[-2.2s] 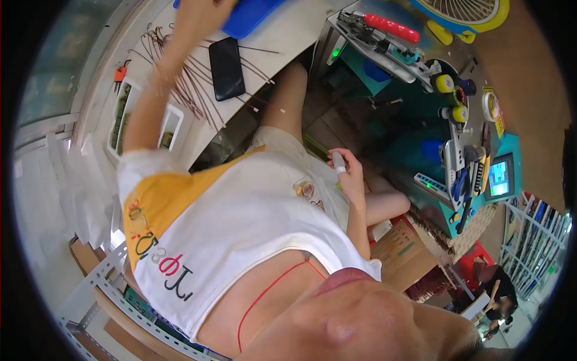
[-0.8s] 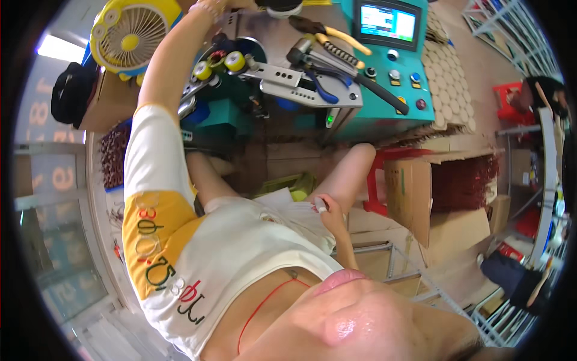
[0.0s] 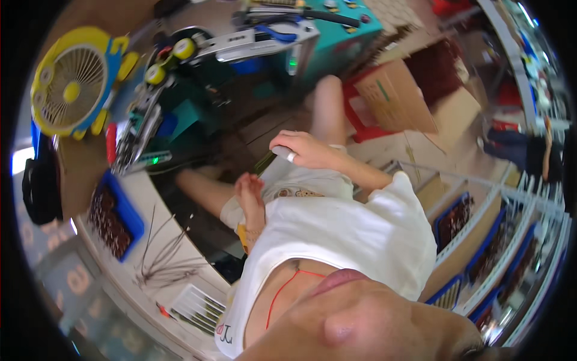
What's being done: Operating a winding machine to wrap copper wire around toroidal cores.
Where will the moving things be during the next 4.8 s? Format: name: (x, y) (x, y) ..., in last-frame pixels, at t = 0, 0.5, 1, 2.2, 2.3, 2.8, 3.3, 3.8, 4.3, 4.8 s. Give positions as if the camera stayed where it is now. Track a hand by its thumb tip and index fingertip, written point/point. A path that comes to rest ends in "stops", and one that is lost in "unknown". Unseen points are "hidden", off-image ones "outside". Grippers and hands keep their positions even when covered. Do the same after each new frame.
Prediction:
copper wire strands: hidden hidden (440, 71) (199, 113) (201, 116) (224, 134) (209, 110) (148, 52) (174, 50) (189, 44)
left hand: (244, 173)/(245, 170) (225, 162)/(226, 157) (256, 151)/(258, 148) (215, 141)/(211, 125) (212, 142)/(205, 127) (234, 154)/(253, 151) (226, 130)/(228, 121) (157, 32)/(158, 27) (202, 71)/(196, 65) (214, 70)/(213, 63)
right hand: (286, 153)/(276, 148) (462, 76)/(458, 74) (440, 68)/(441, 72) (206, 111)/(190, 106) (215, 101)/(193, 96) (211, 113)/(202, 94) (195, 68)/(184, 46) unknown

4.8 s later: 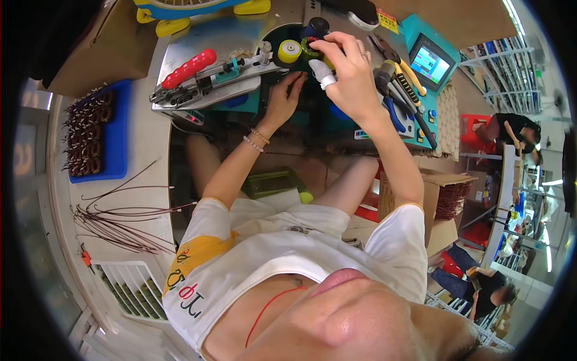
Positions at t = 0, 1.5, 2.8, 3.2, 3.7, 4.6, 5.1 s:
copper wire strands: (311, 43) (334, 11) (327, 27) (338, 12) (338, 13) (335, 11) (310, 46)
left hand: (301, 80)/(302, 72) (313, 62)/(294, 43) stops
right hand: (325, 62)/(320, 45) (321, 41)/(320, 32) outside outside outside outside (290, 127)/(298, 115)

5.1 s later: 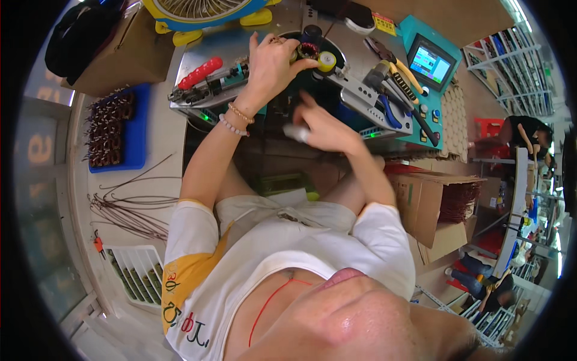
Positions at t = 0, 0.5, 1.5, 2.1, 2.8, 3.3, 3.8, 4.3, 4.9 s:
copper wire strands: (308, 51) (316, 105) (324, 136) (324, 35) (315, 87) (312, 52) (311, 82) (314, 85) (311, 89)
left hand: (314, 65)/(295, 49) (309, 63)/(293, 50) (305, 98)/(296, 82) (237, 49)/(231, 42) (313, 119)/(324, 114) (309, 94)/(300, 72) (318, 114)/(314, 96) (297, 92)/(289, 75) (318, 126)/(317, 106)
right hand: (294, 125)/(301, 115) (322, 64)/(315, 49) (324, 96)/(311, 89) (325, 54)/(321, 31) (314, 36)/(299, 29) (325, 105)/(303, 91) (316, 27)/(305, 20) (349, 46)/(336, 16) (307, 22)/(300, 13)

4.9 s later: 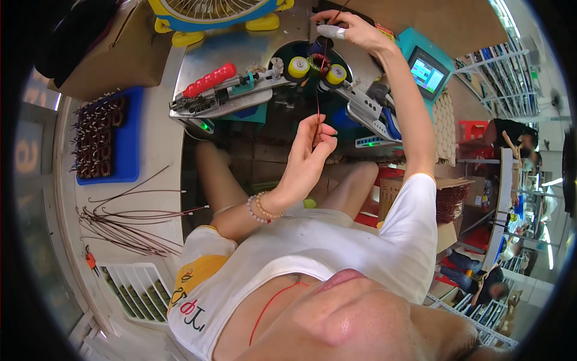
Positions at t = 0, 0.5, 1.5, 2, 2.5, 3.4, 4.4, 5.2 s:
copper wire strands: (318, 99) (329, 101) (306, 103) (306, 230) (250, 209) (234, 219) (209, 194) (230, 197)
green toroidal core: (319, 64) (319, 64) (324, 62) (312, 186) (289, 179) (263, 194) (270, 162) (265, 166)
red toggle clamp lever: (209, 80) (209, 80) (159, 76) (202, 81) stops
left hand: (331, 139)/(328, 118) (308, 104)/(303, 86) (136, 37)/(151, 68) (301, 153)/(309, 146) (282, 166)/(288, 164) (260, 187)/(262, 184) (240, 124)/(273, 145) (241, 129)/(269, 147)
right hand: (321, 31)/(312, 21) (372, 74)/(357, 45) (333, 71)/(322, 51) (317, 185)/(312, 157) (355, 182)/(349, 171) (286, 87)/(300, 69) (359, 147)/(362, 136) (415, 110)/(418, 101)

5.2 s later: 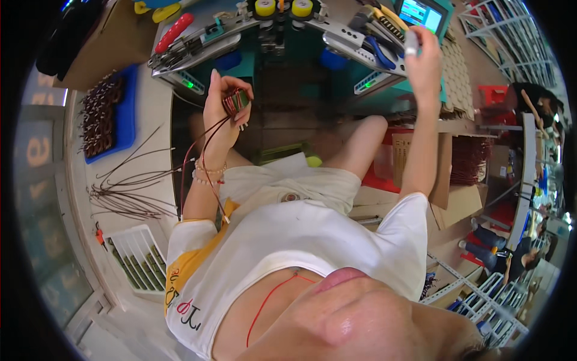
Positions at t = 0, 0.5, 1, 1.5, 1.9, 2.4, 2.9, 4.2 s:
copper wire strands: (206, 140) (207, 138) (222, 103) (224, 109) (259, 117) (259, 103) (265, 118) (322, 24)
green toroidal core: (235, 102) (239, 105) (251, 74) (239, 74) (242, 70) (246, 63) (232, 80) outside
black-handled mallet: (383, 36) (383, 36) (344, 78) (371, 34) (390, 24) (323, 83) (391, 17) hidden
left hand: (212, 72)/(243, 87) (223, 72)/(250, 88) (236, 40)/(260, 58) (220, 40)/(254, 60) (219, 38)/(255, 51) (215, 33)/(253, 48) (187, 55)/(250, 54) outside/(188, 18)
right hand: (407, 39)/(409, 29) (413, 46)/(419, 35) (372, 106)/(377, 94) (385, 72)/(392, 65) (409, 46)/(416, 46) (352, 109)/(357, 102) (420, 40)/(425, 32) outside

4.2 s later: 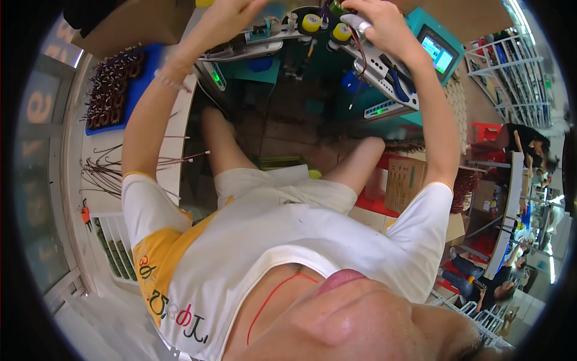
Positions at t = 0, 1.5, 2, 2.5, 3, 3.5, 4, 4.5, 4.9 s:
copper wire strands: (359, 52) (336, 63) (339, 70) (340, 63) (334, 23) (334, 50) (335, 41) (337, 46) (335, 51)
green toroidal core: (340, 7) (330, 20) stops
left hand: outside/(234, 12) (336, 100)/(339, 98) (337, 115)/(338, 114) (323, 92)/(311, 69) (329, 79)/(322, 54) (334, 83)/(335, 64) (325, 69)/(317, 43) (345, 83)/(333, 59) (329, 80)/(331, 64)
right hand: (356, 17)/(348, 5) (351, 67)/(350, 57) (344, 15)/(332, 11) (373, 56)/(348, 22) (343, 12)/(335, 5) (335, 16)/(322, 8) (343, 71)/(329, 59) (336, 6)/(331, 4) (327, 12)/(322, 7)

